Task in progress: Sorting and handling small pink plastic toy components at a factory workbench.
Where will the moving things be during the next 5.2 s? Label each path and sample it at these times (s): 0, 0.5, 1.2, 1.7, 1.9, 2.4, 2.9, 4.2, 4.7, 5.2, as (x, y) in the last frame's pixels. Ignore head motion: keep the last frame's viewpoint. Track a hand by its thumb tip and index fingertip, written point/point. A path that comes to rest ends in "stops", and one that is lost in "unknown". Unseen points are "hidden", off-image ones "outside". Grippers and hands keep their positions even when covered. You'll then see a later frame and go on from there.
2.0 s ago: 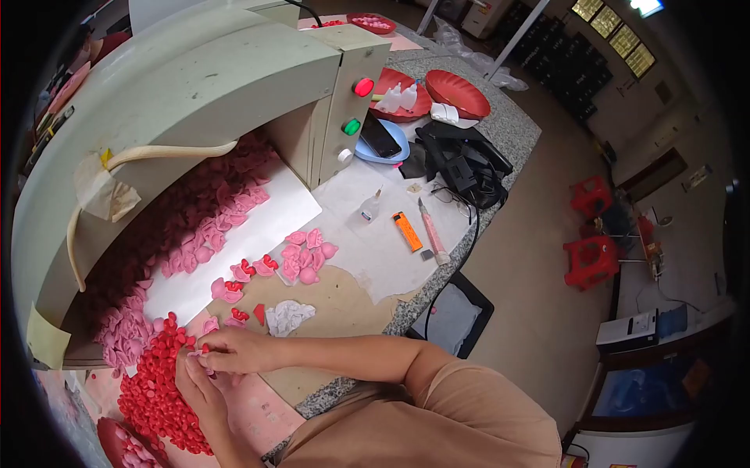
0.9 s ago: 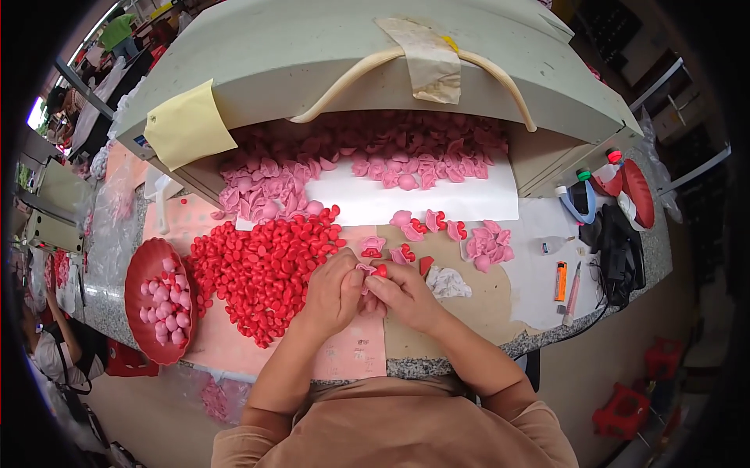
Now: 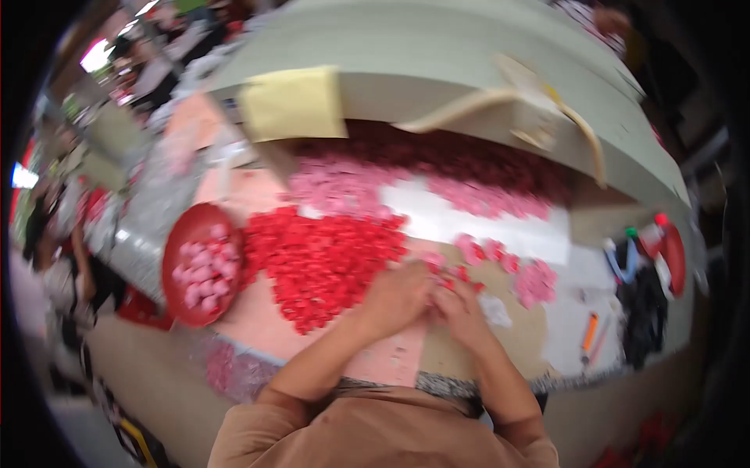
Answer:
pink plastic shell: (443, 281) hidden hidden (442, 281) (441, 283) (427, 265) (440, 269) (443, 285) (447, 296) (451, 277)
red plastic bow piece: (449, 284) (477, 278) (460, 277) (452, 288) (453, 283) (446, 269) (452, 273) (455, 289) (456, 299) (467, 274)
left hand: (430, 290)/(427, 286) (456, 276)/(453, 288) (434, 286)/(438, 278) (437, 269)/(433, 292) (439, 273)/(438, 295) (427, 259)/(415, 287) (439, 277)/(431, 277) (442, 285)/(439, 282) (443, 295)/(440, 292) (437, 286)/(437, 279)
right hand: (433, 290)/(424, 292) (464, 282)/(457, 285) (448, 280)/(436, 281) (461, 270)/(437, 290) (463, 266)/(438, 292) (468, 265)/(448, 300) (448, 283)/(454, 289) (444, 296)/(443, 293) (441, 305)/(438, 305) (465, 287)/(465, 271)

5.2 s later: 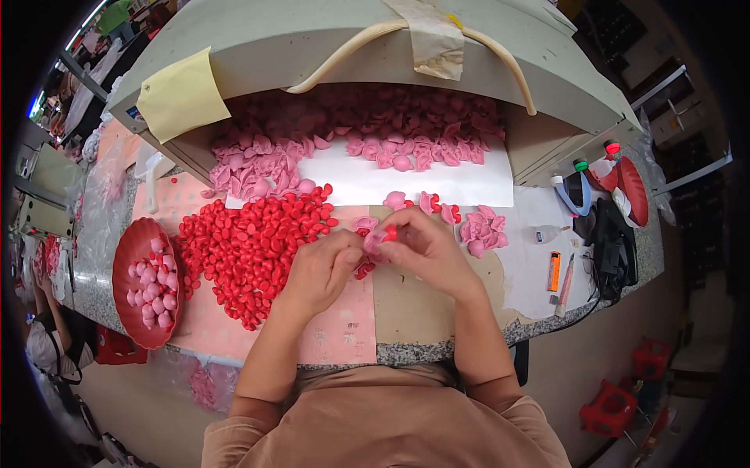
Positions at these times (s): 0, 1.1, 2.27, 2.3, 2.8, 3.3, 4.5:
pink plastic shell: (375, 240) (376, 255) stops
red plastic bow piece: (390, 233) (384, 248) stops
pink plastic shell: hidden hidden hidden hidden (326, 235) (320, 209) (347, 219)
red plastic bow piece: hidden hidden (352, 212) (353, 212) (359, 210) (374, 212) (361, 222)
left hand: (359, 252)/(360, 245) (368, 152)/(368, 138) (342, 213)/(343, 207) (343, 211)/(343, 205) (331, 211)/(335, 202) (315, 201)/(339, 190) (344, 224)/(338, 227)
right hand: (390, 246)/(387, 231) (392, 202)/(393, 194) (356, 211)/(351, 196) (356, 211)/(350, 195) (363, 222)/(354, 194) (379, 219)/(369, 192) (361, 233)/(351, 212)

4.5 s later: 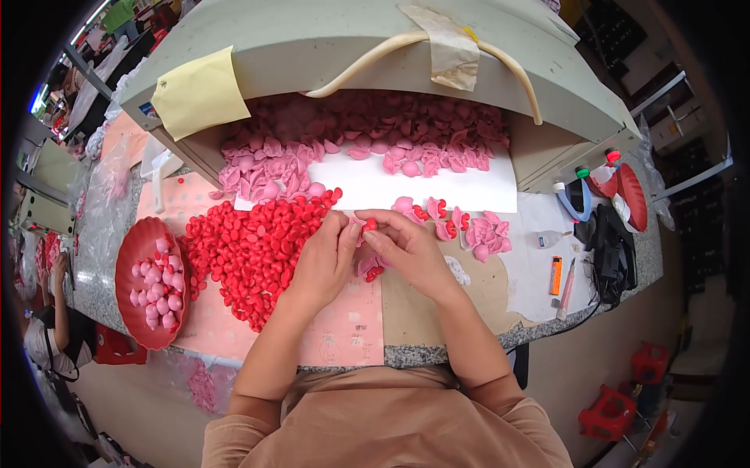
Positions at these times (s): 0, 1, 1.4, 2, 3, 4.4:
pink plastic shell: (356, 222) (358, 227) (359, 232) (422, 234) hidden hidden
red plastic bow piece: (370, 226) (369, 226) (372, 226) (431, 229) hidden hidden
pink plastic shell: hidden hidden hidden hidden (347, 168) (346, 202)
red plastic bow piece: hidden hidden hidden hidden (404, 180) (389, 208)
left hand: (354, 227)/(347, 230) (355, 230)/(346, 237) (355, 231)/(351, 235) (331, 197)/(326, 183) (352, 169)/(347, 147) (344, 201)/(356, 185)
right hand: (370, 237)/(360, 216) (368, 237)/(359, 225) (372, 236)/(362, 228) (430, 240)/(436, 225) (406, 183)/(401, 175) (397, 204)/(384, 185)

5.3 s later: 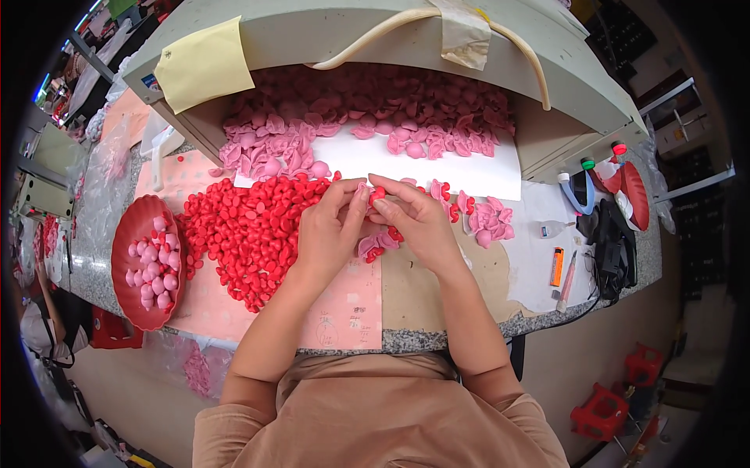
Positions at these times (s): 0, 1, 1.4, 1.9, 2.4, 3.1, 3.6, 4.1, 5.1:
pink plastic shell: (364, 194) (363, 193) (363, 200) (365, 202) (365, 201) (367, 213) (345, 222) (361, 232) (361, 232)
red plastic bow piece: (377, 197) (372, 201) (371, 200) (371, 202) (374, 201) (379, 215) (347, 230) (353, 238) (353, 238)
left hand: (364, 196)/(361, 187) (361, 191)/(351, 200) (356, 194)/(346, 203) (358, 195)/(348, 206) (355, 194)/(352, 210) (354, 205)/(355, 224) (347, 216)/(335, 219) (335, 198)/(325, 196) (351, 152)/(348, 152)
right hand: (380, 203)/(373, 179) (376, 202)/(361, 192) (369, 210)/(361, 195) (368, 210)/(357, 198) (365, 210)/(357, 199) (363, 220)/(355, 229) (406, 187)/(397, 193) (363, 185)/(367, 176) (414, 173)/(409, 158)

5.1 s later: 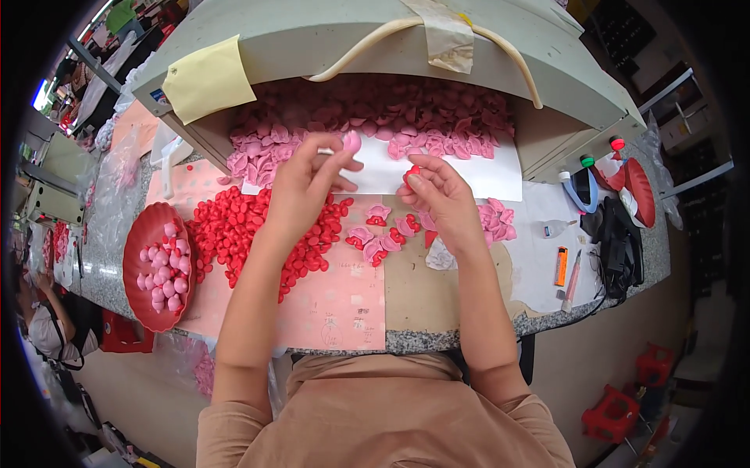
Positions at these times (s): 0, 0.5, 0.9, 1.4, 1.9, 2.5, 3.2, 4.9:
pink plastic shell: (350, 142) (361, 201) (344, 201) (343, 204) (353, 210) (360, 210) (368, 229) (405, 261)
red plastic bow piece: (411, 175) (382, 195) (361, 213) (366, 213) (366, 211) (370, 210) (379, 229) (413, 256)
left hand: (349, 159)/(347, 159) (354, 212)/(354, 205) (339, 199)/(337, 194) (340, 204)/(333, 205) (352, 216)/(342, 215) (356, 214)/(347, 213) (360, 226)/(353, 232) (357, 130)/(350, 125)
right hand: (411, 177)/(407, 163) (385, 206)/(379, 183) (364, 225)/(358, 200) (368, 222)/(362, 201) (368, 219)/(360, 204) (368, 220)/(362, 213) (367, 236)/(362, 240) (376, 193)/(378, 180)

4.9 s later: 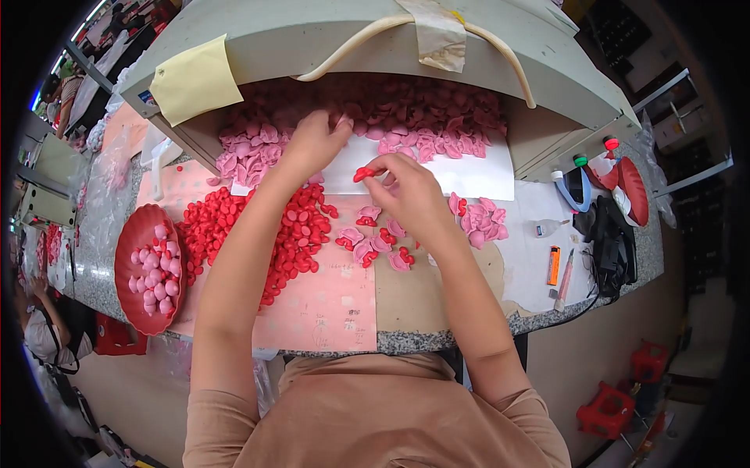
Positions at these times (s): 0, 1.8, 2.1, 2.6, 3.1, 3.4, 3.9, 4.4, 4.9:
pink plastic shell: (345, 122) (349, 191) (353, 195) (355, 194) (358, 196) (357, 199) (358, 201) hidden hidden
red plastic bow piece: (364, 173) (371, 188) (366, 190) (367, 192) (369, 193) (369, 194) (371, 198) (363, 191) hidden
left hand: (351, 129)/(344, 125) (349, 198)/(351, 171) (354, 199)/(358, 175) (352, 198)/(345, 199) (355, 196)/(344, 204) (353, 199)/(344, 205) (354, 201)/(345, 208) (360, 179)/(344, 187) (349, 140)/(345, 128)
right hand: (369, 193)/(371, 180) (374, 198)/(367, 183) (372, 197)/(364, 185) (370, 198)/(363, 188) (370, 202)/(364, 194) (368, 203)/(361, 196) (369, 208)/(360, 201) (409, 172)/(408, 157) (340, 203)/(339, 196)

